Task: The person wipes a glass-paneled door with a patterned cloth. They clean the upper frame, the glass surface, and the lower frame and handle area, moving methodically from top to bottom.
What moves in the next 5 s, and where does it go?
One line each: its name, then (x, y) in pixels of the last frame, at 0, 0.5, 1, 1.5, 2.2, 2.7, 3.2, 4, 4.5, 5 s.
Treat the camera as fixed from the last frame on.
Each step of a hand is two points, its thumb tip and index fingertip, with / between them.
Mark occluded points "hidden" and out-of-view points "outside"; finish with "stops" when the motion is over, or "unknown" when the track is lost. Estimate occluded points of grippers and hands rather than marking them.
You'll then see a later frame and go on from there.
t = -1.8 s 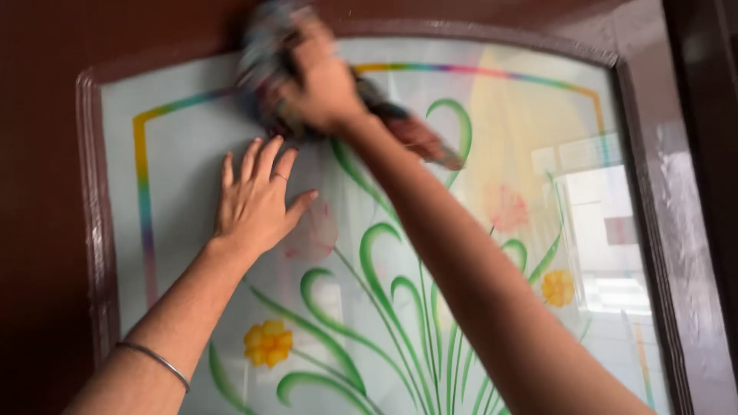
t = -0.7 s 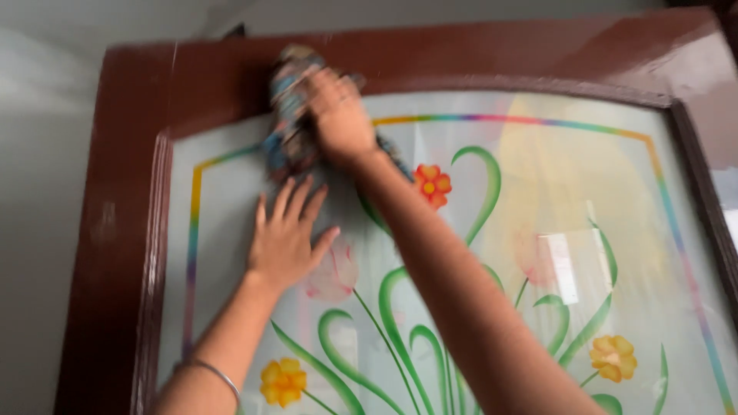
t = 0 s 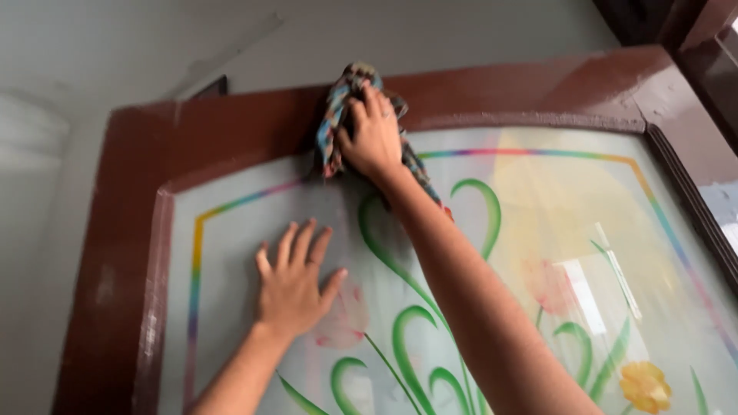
blue and pink patterned cloth: (352, 121) (266, 151) (271, 151) (131, 235) (142, 229) (325, 151) (305, 162) (446, 172) (545, 165) (471, 153)
left hand: (342, 270)/(325, 227) (334, 285)/(316, 236) (322, 287)/(305, 242) (201, 308)/(182, 269) (193, 301)/(172, 262) (207, 294)/(190, 252) (368, 292)/(341, 240) (481, 241)/(436, 215) (477, 232)/(438, 189) (473, 236)/(436, 193)
right hand: (340, 129)/(352, 100) (273, 134)/(274, 105) (263, 150)/(264, 108) (121, 212)/(101, 179) (133, 190)/(106, 168) (322, 115)/(329, 81) (314, 147)/(298, 109) (447, 145)/(434, 108) (533, 131)/(556, 86) (472, 134)/(464, 89)

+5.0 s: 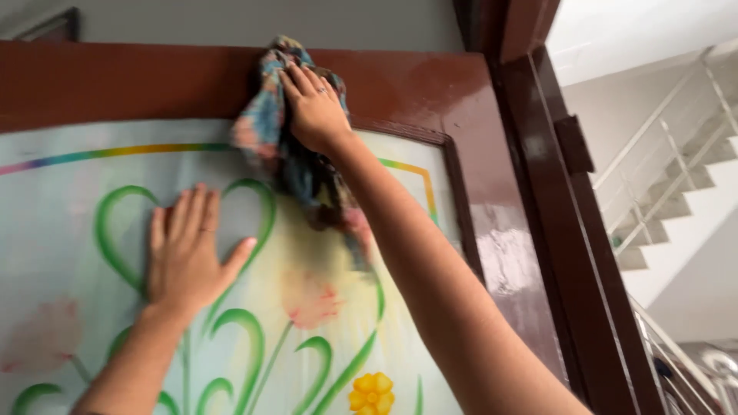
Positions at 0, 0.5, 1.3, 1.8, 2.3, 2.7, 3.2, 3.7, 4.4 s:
blue and pink patterned cloth: (294, 144) (418, 138) (444, 181) (452, 222) (480, 343) (461, 231) (475, 240) (503, 288) outside
left hand: (251, 240)/(213, 190) (247, 238)/(214, 190) (416, 227)/(394, 183) (418, 242)/(413, 205) (416, 250)/(412, 214) (420, 254)/(416, 213) (436, 254)/(432, 209) (451, 244)/(446, 206) (452, 241)/(444, 202)
right hand: (295, 123)/(283, 72) (424, 100)/(436, 65) (441, 144)/(450, 104) (454, 181)/(472, 144) (484, 308)/(482, 267) (447, 191)/(460, 150) (460, 197)/(472, 160) (494, 244)/(498, 203) outside/(534, 373)

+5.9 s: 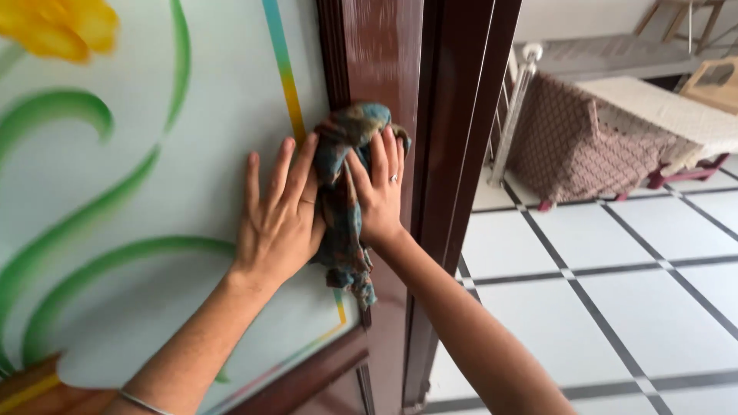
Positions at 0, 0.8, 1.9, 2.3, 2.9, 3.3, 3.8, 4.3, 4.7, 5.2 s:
blue and pink patterned cloth: (346, 190) (367, 271) (379, 280) (359, 311) (320, 367) outside outside outside (331, 354) (274, 372)
left hand: (321, 209)/(318, 156) (368, 310)/(343, 264) (376, 343)/(375, 310) (353, 365)/(342, 331) outside/(303, 386) outside outside outside outside/(288, 384) outside/(283, 406)
right hand: (340, 178)/(347, 142) (363, 271)/(364, 250) (374, 307)/(381, 284) (354, 334)/(349, 317) (324, 396)/(314, 369) outside outside outside (334, 380)/(328, 353) (265, 399)/(241, 384)

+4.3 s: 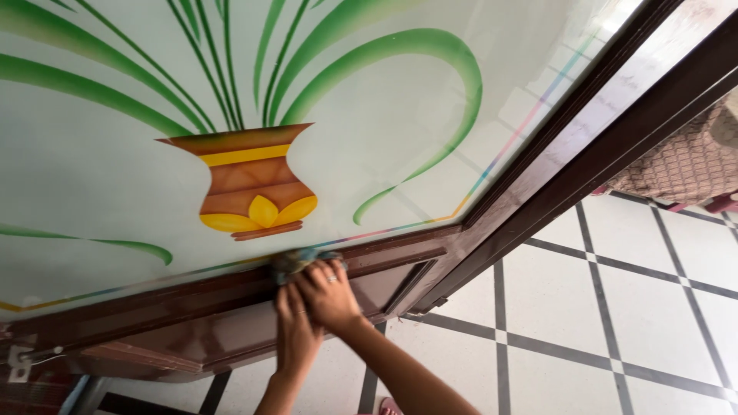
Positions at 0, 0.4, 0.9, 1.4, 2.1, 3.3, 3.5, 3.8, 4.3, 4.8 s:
blue and pink patterned cloth: (302, 267) (411, 238) (360, 234) (253, 256) (387, 172) (434, 60) (386, 40) outside outside outside
left hand: (323, 314)/(287, 283) (400, 287)/(378, 247) (352, 276)/(352, 265) (224, 280)/(202, 272) (370, 222)/(330, 168) outside outside outside outside unknown
right hand: (309, 310)/(291, 275) (406, 260)/(410, 236) (345, 254)/(331, 233) (237, 277)/(211, 256) (381, 178)/(404, 136) (358, 29)/outside (310, 76)/(274, 4) outside outside unknown

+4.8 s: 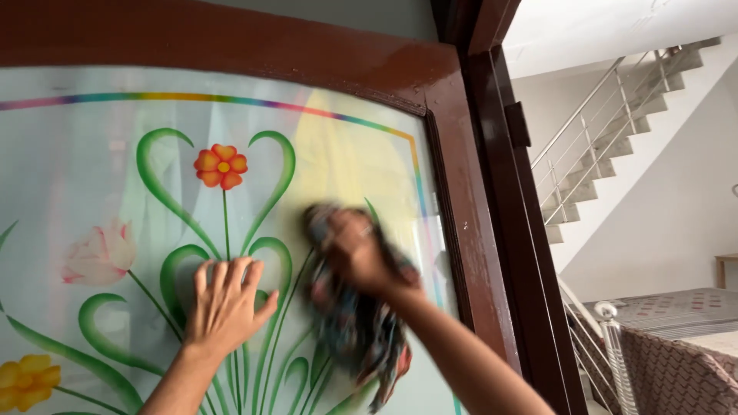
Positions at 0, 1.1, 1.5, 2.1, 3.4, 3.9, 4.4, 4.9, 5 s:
blue and pink patterned cloth: (355, 294) (284, 219) (404, 168) (214, 193) (154, 303) (157, 236) outside (187, 236) (182, 234)
left hand: (274, 294)/(255, 266) (260, 273)/(226, 237) (268, 269)/(230, 231) (259, 278)/(234, 245) (70, 378)/(15, 328) (26, 408)/outside outside outside outside
right hand: (330, 248)/(328, 233) (243, 189)/(232, 182) (374, 121)/(393, 104) (166, 181)/(153, 155) (108, 275)/(92, 239) (104, 173)/(112, 136) outside (154, 158)/(171, 132) (140, 157)/(155, 134)

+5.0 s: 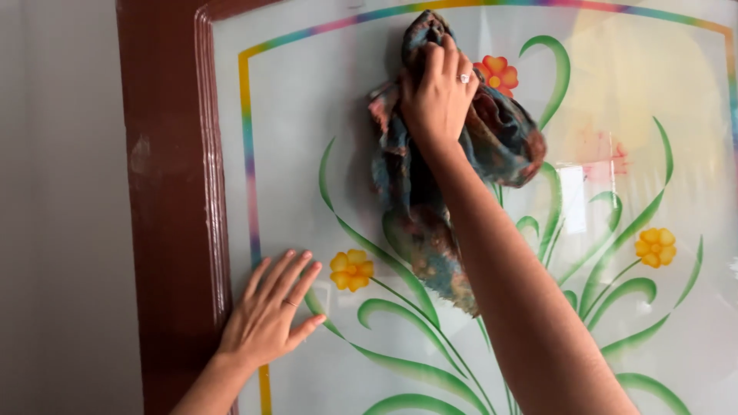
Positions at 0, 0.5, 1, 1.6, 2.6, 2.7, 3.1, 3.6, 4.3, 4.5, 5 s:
blue and pink patterned cloth: (441, 156) (316, 118) (278, 191) (404, 188) (471, 283) (416, 305) (432, 323) (639, 333) (430, 292) (343, 314) outside
left hand: (323, 318)/(314, 261) (318, 316)/(309, 259) (313, 325)/(306, 270) (341, 317)/(330, 262) (370, 324)/(362, 274) (362, 328)/(354, 282) (341, 339)/(334, 310) (351, 332)/(341, 309) (319, 384)/(303, 383) (277, 414)/outside outside
right hand: (409, 73)/(431, 45) (272, 71)/(286, 29) (226, 150)/(219, 111) (377, 126)/(374, 107) (438, 245)/(434, 216) (376, 270)/(376, 248) (392, 289)/(388, 267) (630, 257)/(655, 235) (374, 271)/(379, 225) (281, 312)/(268, 269) outside

